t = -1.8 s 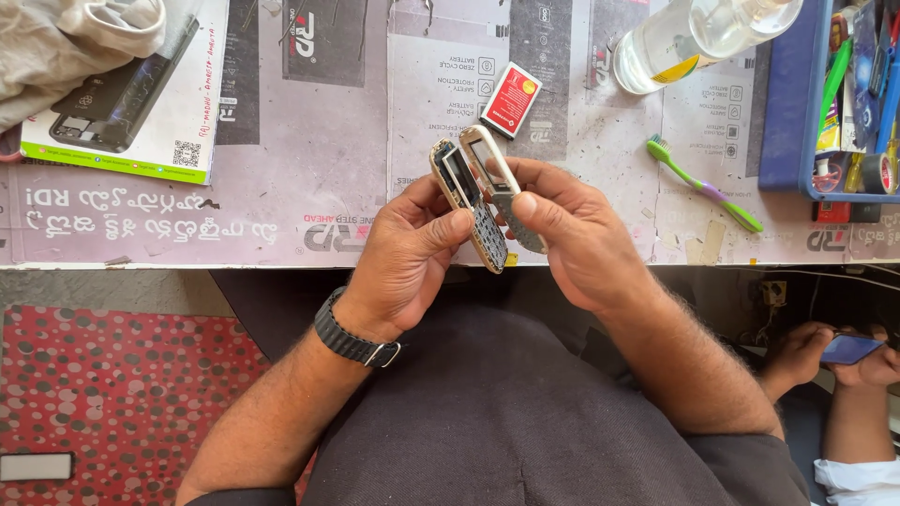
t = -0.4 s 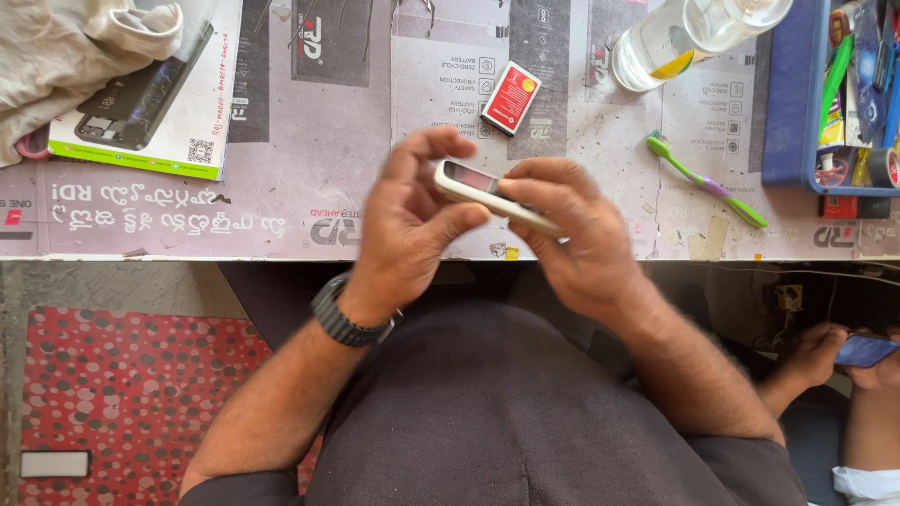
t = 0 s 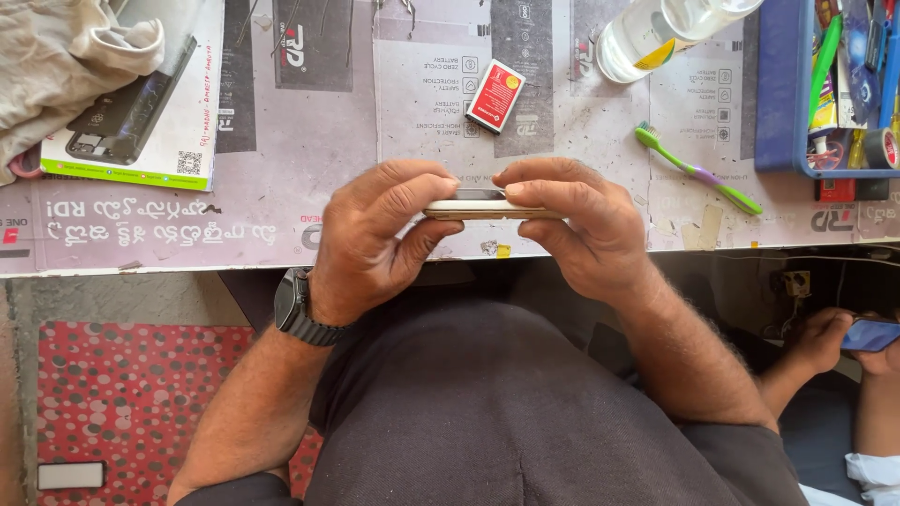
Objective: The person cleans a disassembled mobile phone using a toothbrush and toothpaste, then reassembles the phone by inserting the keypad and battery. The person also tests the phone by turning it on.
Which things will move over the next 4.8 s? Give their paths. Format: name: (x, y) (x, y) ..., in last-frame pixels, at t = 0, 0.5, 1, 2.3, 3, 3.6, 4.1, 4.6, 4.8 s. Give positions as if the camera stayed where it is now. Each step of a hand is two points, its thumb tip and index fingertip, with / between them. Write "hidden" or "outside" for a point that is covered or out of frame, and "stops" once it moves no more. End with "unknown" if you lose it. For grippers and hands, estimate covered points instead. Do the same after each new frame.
small keypad mobile phone: (489, 212) (487, 208) (488, 185) (498, 176) (488, 167) (476, 174) (445, 157) (381, 136) (383, 143)
left hand: (464, 222)/(452, 183) (472, 223)/(465, 193) (465, 196)/(459, 169) (469, 201)/(470, 153) (447, 147)/(451, 126) (452, 184)/(449, 147) (449, 167)/(452, 103) (349, 105)/(396, 94) (347, 109)/(411, 100)
right hand: (513, 231)/(509, 190) (506, 222)/(504, 193) (514, 194)/(506, 168) (556, 198)/(537, 159) (551, 150)/(522, 133) (518, 179)/(508, 158) (492, 177)/(469, 183) (474, 122)/(521, 41) (471, 114)/(492, 76)

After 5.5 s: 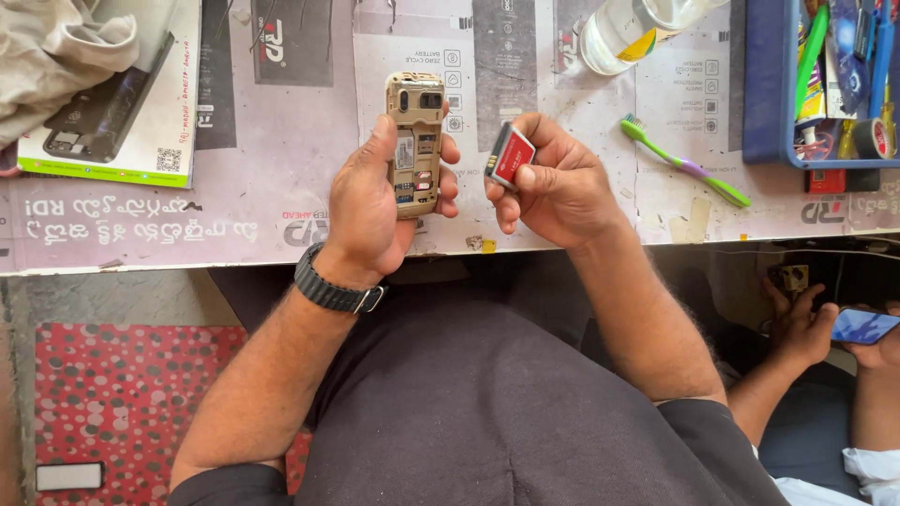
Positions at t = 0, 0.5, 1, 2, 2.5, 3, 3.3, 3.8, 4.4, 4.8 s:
small keypad mobile phone: (415, 145) (442, 150) (447, 150) (456, 132) (460, 146) (456, 149) (456, 150) (463, 150) stops
red phone battery: (512, 156) (461, 175) (450, 175) hidden hidden hidden hidden hidden hidden hidden
left hand: (377, 116)/(439, 111) (409, 126)/(463, 137) (417, 126)/(470, 144) (457, 136)/(444, 110) (462, 156)/(456, 135) (456, 157)/(451, 139) (455, 158)/(448, 141) (463, 158)/(453, 141) (467, 164)/(464, 141) (468, 161)/(466, 139)
right hand: (530, 164)/(511, 136) (483, 183)/(498, 143) (451, 177)/(455, 144) (481, 171)/(473, 143) (484, 172)/(486, 159) (480, 172)/(484, 161) (479, 173)/(484, 163) (488, 171)/(491, 161) (492, 171)/(497, 160) (492, 168)/(498, 161)

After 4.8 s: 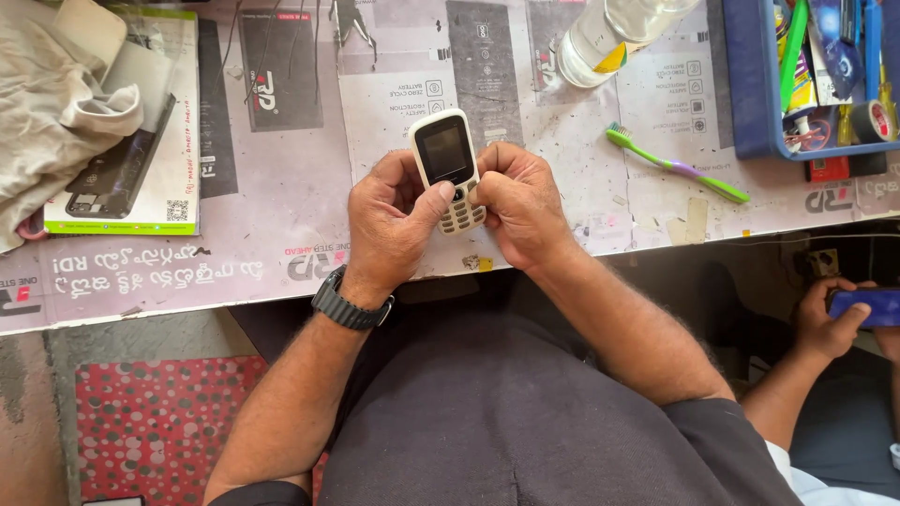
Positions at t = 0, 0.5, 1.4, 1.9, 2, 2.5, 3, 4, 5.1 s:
small keypad mobile phone: (449, 173) (452, 179) (450, 174) (452, 170) (449, 170) (444, 172) (443, 169) (459, 163) (470, 126)
left hand: (447, 184)/(444, 164) (451, 189)/(445, 168) (451, 185)/(445, 172) (451, 185)/(443, 168) (445, 187)/(441, 166) (442, 185)/(440, 162) (440, 181)/(435, 157) (446, 169)/(423, 137) (496, 153)/(472, 122)
right hand: (476, 187)/(479, 180) (476, 194)/(480, 184) (474, 184)/(475, 181) (474, 188)/(477, 177) (474, 186)/(476, 179) (476, 194)/(461, 176) (472, 172)/(456, 158) (480, 154)/(463, 148) (493, 133)/(477, 112)

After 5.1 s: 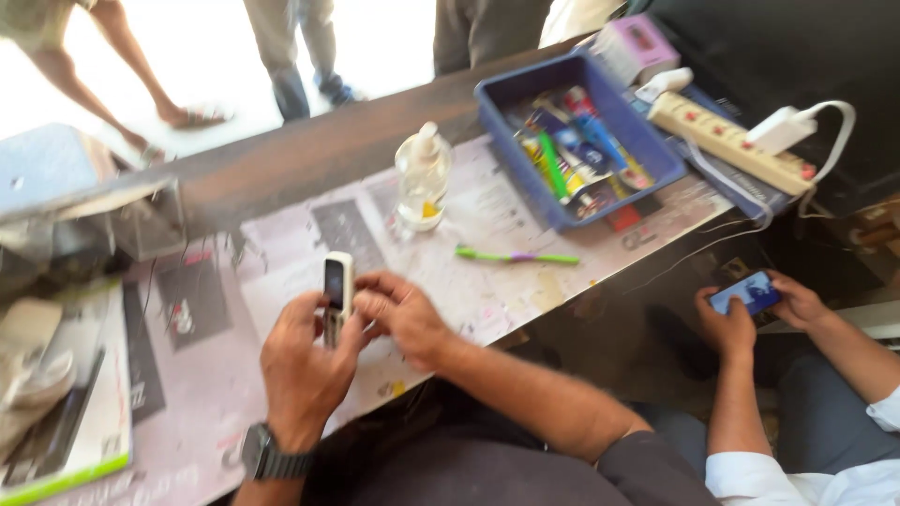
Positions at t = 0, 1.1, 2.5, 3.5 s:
small keypad mobile phone: (337, 301) (295, 319) (267, 372) (304, 368)
red phone battery: hidden (362, 324) (307, 301) (307, 301)
left hand: (356, 314)/(331, 299) (290, 327)/(294, 318) (278, 386)/(227, 376) (288, 377)/(306, 363)
right hand: (362, 298)/(350, 287) (365, 308)/(369, 293) (288, 324)/(278, 322) (329, 342)/(323, 332)

